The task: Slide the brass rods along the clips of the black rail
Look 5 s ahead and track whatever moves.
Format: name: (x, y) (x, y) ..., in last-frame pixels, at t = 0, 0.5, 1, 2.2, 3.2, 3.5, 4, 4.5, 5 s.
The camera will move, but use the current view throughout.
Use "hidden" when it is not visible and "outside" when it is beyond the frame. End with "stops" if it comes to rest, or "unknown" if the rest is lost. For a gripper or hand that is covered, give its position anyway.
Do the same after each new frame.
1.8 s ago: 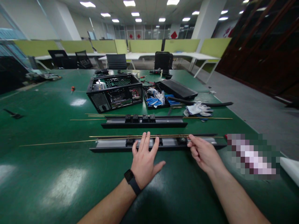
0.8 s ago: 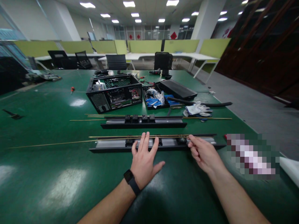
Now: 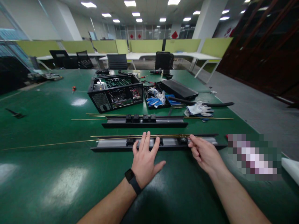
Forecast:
long thin brass rod: (112, 139) (117, 139) (112, 140) (112, 139) (114, 138) (115, 139) (117, 138) (118, 138) (115, 138)

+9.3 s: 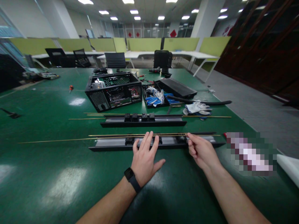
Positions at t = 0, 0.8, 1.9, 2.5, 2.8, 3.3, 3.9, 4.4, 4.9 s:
long thin brass rod: (119, 138) (120, 138) (124, 138) (120, 138) (125, 138) (121, 137) stops

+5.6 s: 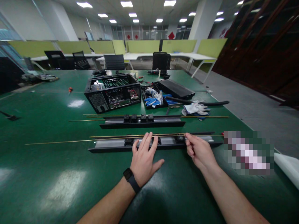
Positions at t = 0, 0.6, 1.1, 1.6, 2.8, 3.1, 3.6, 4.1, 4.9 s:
long thin brass rod: (123, 138) (123, 138) (125, 138) (126, 138) (128, 138) (129, 137) (130, 138) (132, 137) (133, 138)

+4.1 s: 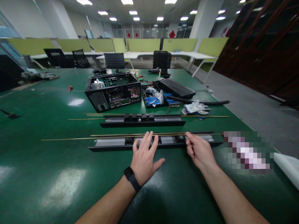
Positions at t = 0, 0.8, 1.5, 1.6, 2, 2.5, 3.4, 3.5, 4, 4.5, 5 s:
long thin brass rod: (132, 136) (133, 137) (134, 136) (134, 136) (135, 136) (135, 136) (137, 136) (136, 137) (137, 136) stops

